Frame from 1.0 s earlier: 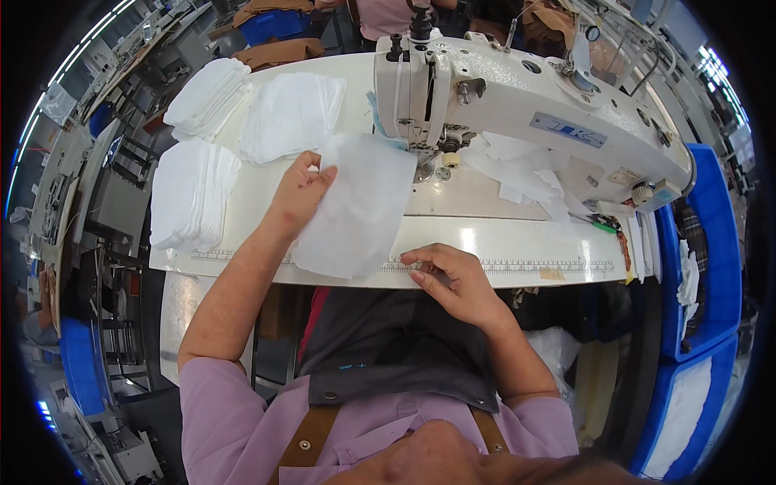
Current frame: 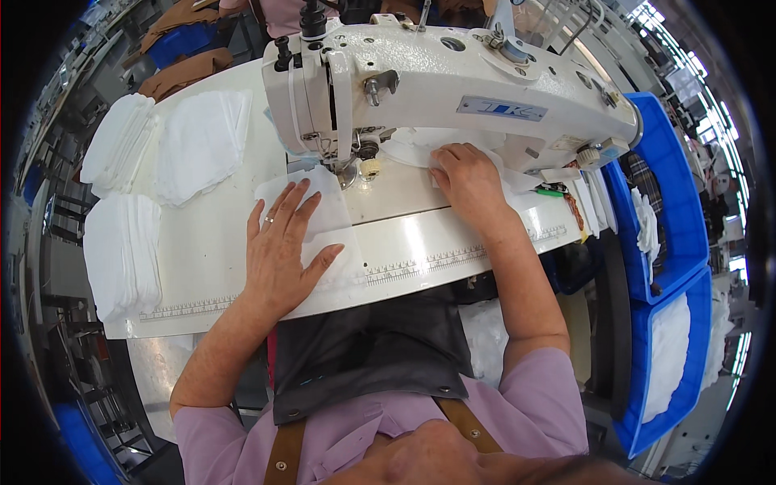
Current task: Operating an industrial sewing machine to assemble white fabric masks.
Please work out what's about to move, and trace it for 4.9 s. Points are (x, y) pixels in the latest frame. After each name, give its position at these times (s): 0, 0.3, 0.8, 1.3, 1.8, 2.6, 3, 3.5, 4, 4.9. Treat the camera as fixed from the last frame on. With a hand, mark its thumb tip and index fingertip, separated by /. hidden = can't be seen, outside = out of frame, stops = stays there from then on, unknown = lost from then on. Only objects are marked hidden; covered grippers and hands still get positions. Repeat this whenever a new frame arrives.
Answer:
white fabric mask panel: (310, 233) (310, 234) (294, 259) (294, 259) (294, 259) (294, 259) (294, 259) (294, 260) (302, 237) (298, 228)
narrow white fabric strip: (432, 158) (436, 162) (404, 261) (341, 253) (324, 263) (327, 244) (327, 244) (326, 245) (333, 226) (329, 224)
left hand: (334, 248)/(312, 197) (341, 257)/(337, 226) (386, 275)/(390, 248) (333, 242)/(339, 225) (310, 232)/(307, 222) (308, 192)/(303, 187) (311, 196)/(307, 188) (311, 220)/(314, 202) (325, 208)/(330, 187) (315, 275)/(331, 259)
right hand: (437, 174)/(437, 158) (447, 173)/(443, 164) (422, 269)/(414, 255) (367, 288)/(337, 270) (355, 306)/(330, 293) (357, 267)/(330, 246) (358, 268)/(330, 246) (355, 269)/(332, 246) (359, 251)/(338, 230) (355, 270)/(351, 242)

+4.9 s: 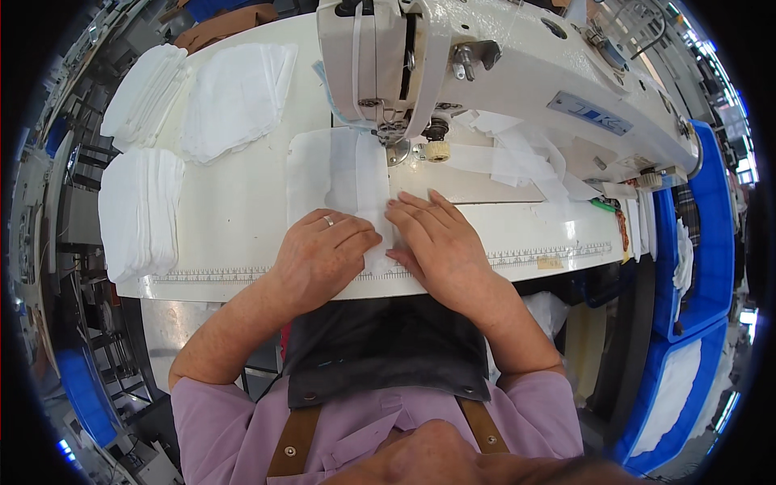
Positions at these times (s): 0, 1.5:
white fabric mask panel: (337, 200) (325, 158)
narrow white fabric strip: (372, 200) (368, 158)
left hand: (350, 254)/(370, 240) (367, 210)/(378, 168)
right hand: (394, 255)/(394, 224) (396, 237)/(395, 219)

